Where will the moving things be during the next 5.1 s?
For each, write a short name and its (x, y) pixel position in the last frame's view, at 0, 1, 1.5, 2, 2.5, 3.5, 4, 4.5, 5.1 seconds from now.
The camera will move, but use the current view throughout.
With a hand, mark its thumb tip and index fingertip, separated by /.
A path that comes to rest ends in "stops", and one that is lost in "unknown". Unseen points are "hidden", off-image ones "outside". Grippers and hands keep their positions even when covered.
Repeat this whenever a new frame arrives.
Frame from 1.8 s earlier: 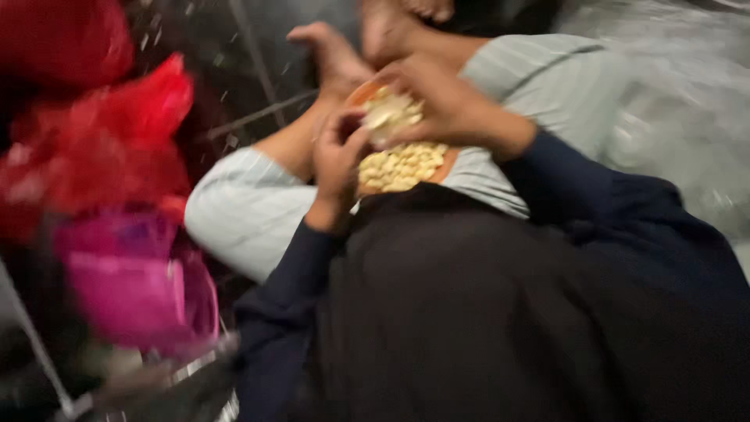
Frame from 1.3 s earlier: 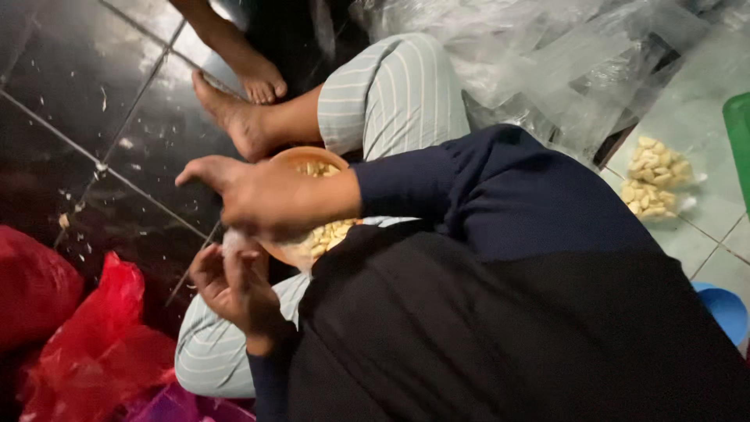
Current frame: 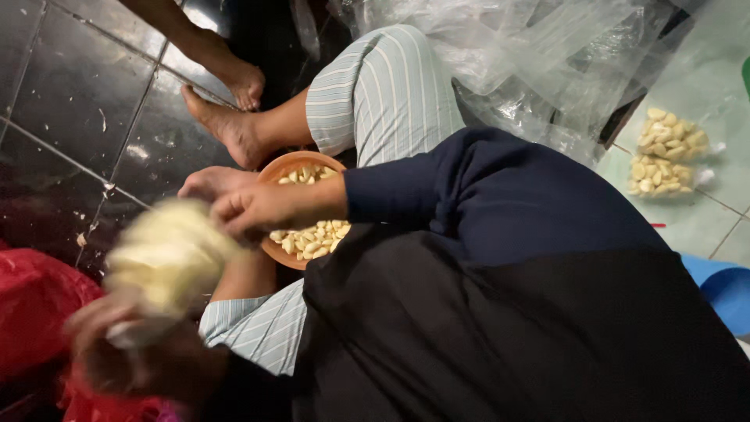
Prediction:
small clear plastic bag for garlic: (168, 260) (266, 131) hidden hidden hidden hidden hidden hidden hidden
small clear plastic bag for garlic: hidden hidden hidden (295, 19) (257, 189) (226, 232) (209, 272) (203, 283) (207, 276)
left hand: (169, 293)/(171, 286) (270, 233)/(265, 219) (265, 245)/(264, 236) (277, 238)/(268, 230) (270, 243)/(267, 243) (254, 248)/(256, 247) (233, 263)/(229, 267) (223, 276)/(224, 274) (226, 270)/(224, 271)
right hand: (213, 249)/(206, 248) (252, 101)/(240, 102) unknown

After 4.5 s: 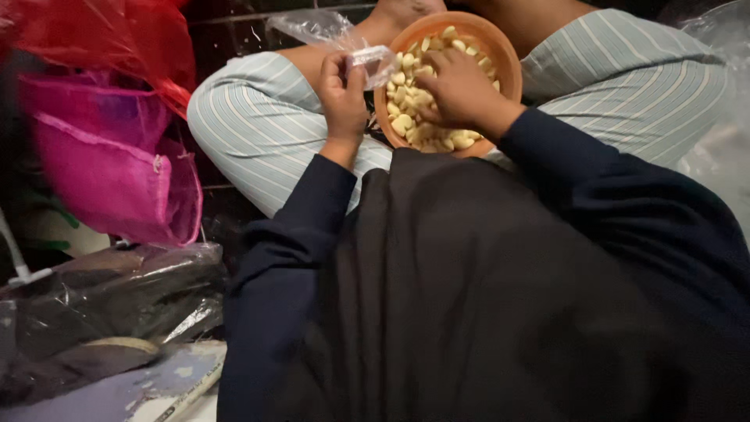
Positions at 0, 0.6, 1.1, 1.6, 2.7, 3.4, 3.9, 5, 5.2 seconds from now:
small clear plastic bag for garlic: (334, 41) (345, 39) (354, 45) (359, 43) (392, 75) (393, 83) (400, 73) (416, 75) (420, 74)
left hand: (358, 60)/(357, 58) (366, 58)/(361, 57) (377, 66)/(370, 60) (389, 65)/(381, 62) (431, 85)/(420, 76) (433, 81)/(424, 79) outside (433, 78)/(427, 71) outside
right hand: (416, 117)/(416, 90) (430, 109)/(429, 88) (435, 112)/(440, 87) (418, 139)/(415, 101) outside (433, 102)/(434, 83) outside (448, 82)/(441, 63) (443, 83)/(439, 76)

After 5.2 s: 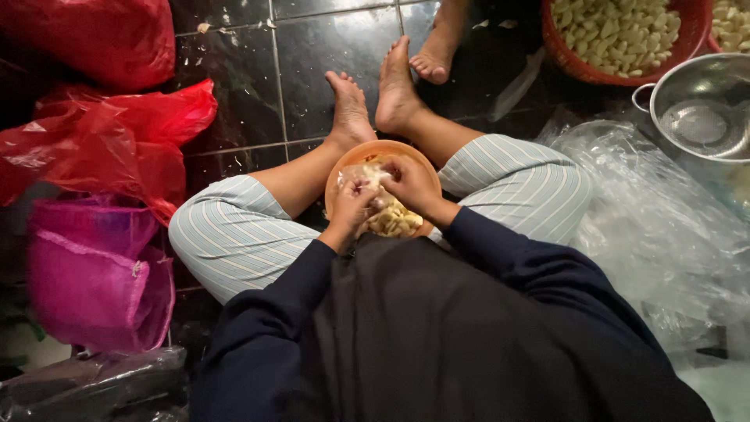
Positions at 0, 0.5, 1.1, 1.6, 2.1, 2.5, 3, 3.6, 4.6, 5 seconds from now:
left hand: (319, 68)/(345, 63) (364, 144)/(362, 139) (329, 74)/(347, 70) (359, 176)/(355, 172) (367, 178)/(365, 176) (360, 174)/(358, 171) (367, 188)/(348, 175) (363, 187)/(358, 175) (354, 183)/(354, 179) (355, 183)/(354, 178)
right hand: (381, 187)/(378, 182) (385, 208)/(389, 183) (383, 217)/(382, 198) (392, 212)/(387, 206) (381, 192)/(370, 184) (382, 188)/(381, 177) (379, 207)/(382, 205) (381, 201)/(380, 185) (384, 197)/(384, 193) (395, 223)/(386, 212)

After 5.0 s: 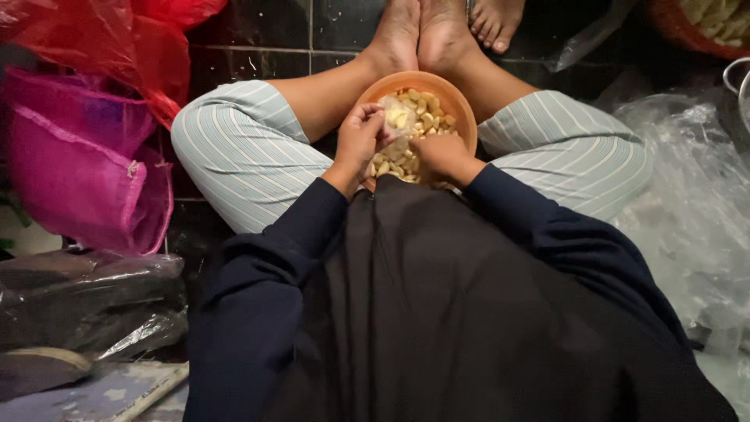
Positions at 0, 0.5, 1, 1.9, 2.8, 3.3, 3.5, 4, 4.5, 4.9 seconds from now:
small clear plastic bag for garlic: (397, 121) (402, 121) (399, 120) (396, 125) (396, 135) (387, 132) (371, 139) (433, 67) (472, 155) (516, 113)
left hand: (386, 115)/(386, 109) (402, 122)/(402, 107) (383, 120)/(389, 112) (388, 112)/(389, 106) (391, 114)/(394, 109) (407, 164)/(377, 85) (419, 173)/(403, 164) (392, 53)/(390, 53) (454, 121)/(453, 117) (395, 116)/(399, 102)
right hand: (419, 168)/(410, 154) (416, 134)/(408, 110) (415, 165)/(410, 133) (418, 158)/(412, 143) (390, 159)/(389, 119) (378, 148)/(375, 133) outside (490, 86)/(485, 91) (481, 131)/(471, 117) (442, 108)/(436, 109)

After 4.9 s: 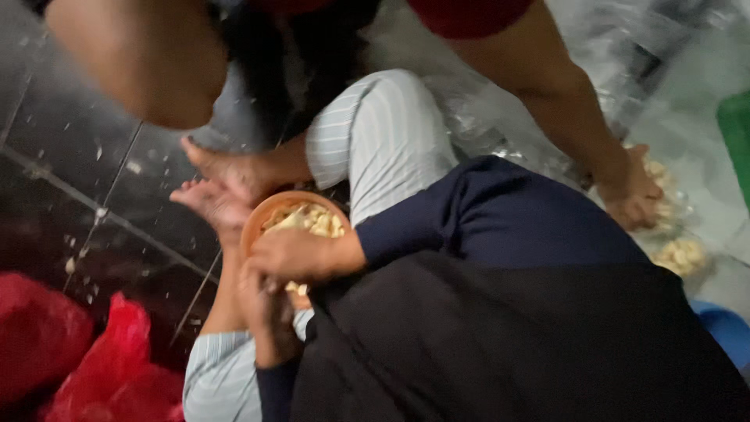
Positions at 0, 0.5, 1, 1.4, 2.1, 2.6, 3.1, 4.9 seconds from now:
small clear plastic bag for garlic: (279, 213) (285, 145) hidden hidden hidden hidden hidden hidden
small clear plastic bag for garlic: hidden hidden hidden hidden (263, 228) (242, 260) (241, 252) (225, 250)
left hand: (267, 266)/(260, 255) (279, 268)/(279, 258) (282, 268)/(282, 262) (306, 262)/(304, 258) (297, 262)/(243, 253) (194, 308)/(160, 328) (273, 263)/(266, 265) (263, 260)/(270, 258)
right hand: (243, 272)/(245, 274) (276, 110)/(257, 107) (269, 98)/(273, 99) (283, 168)/(267, 152) (272, 208)/(269, 213) (270, 219)/(270, 206) (255, 274)/(259, 257) (248, 228)/(236, 222)

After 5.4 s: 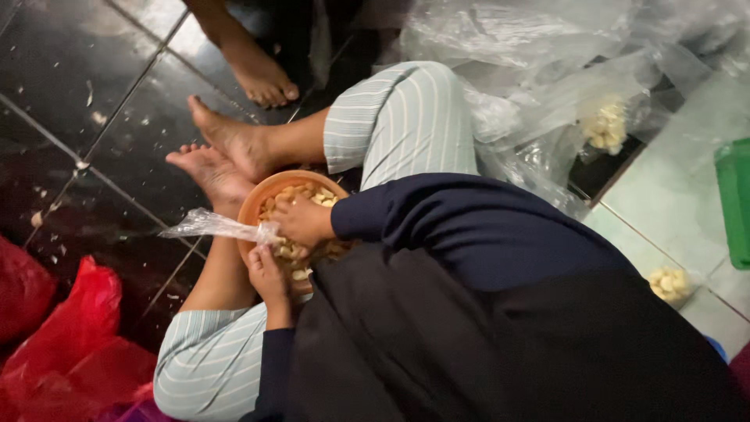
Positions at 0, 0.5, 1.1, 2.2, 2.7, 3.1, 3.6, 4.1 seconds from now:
small clear plastic bag for garlic: (223, 226) (219, 232) (213, 233) (223, 250) (226, 227) (228, 222) (232, 214) (233, 214)
left hand: (261, 243)/(269, 245) (248, 250)/(251, 251) (255, 248)/(253, 245) (274, 244)/(267, 237) (277, 241)/(271, 242) (268, 245)/(250, 245) (278, 247)/(249, 240) (279, 245)/(254, 237)
right hand: (290, 267)/(273, 238) (292, 279)/(281, 230) (300, 254)/(288, 250) (269, 248)/(256, 231) (276, 235)/(267, 225) (320, 252)/(301, 241) (315, 254)/(303, 248) (280, 251)/(259, 247)

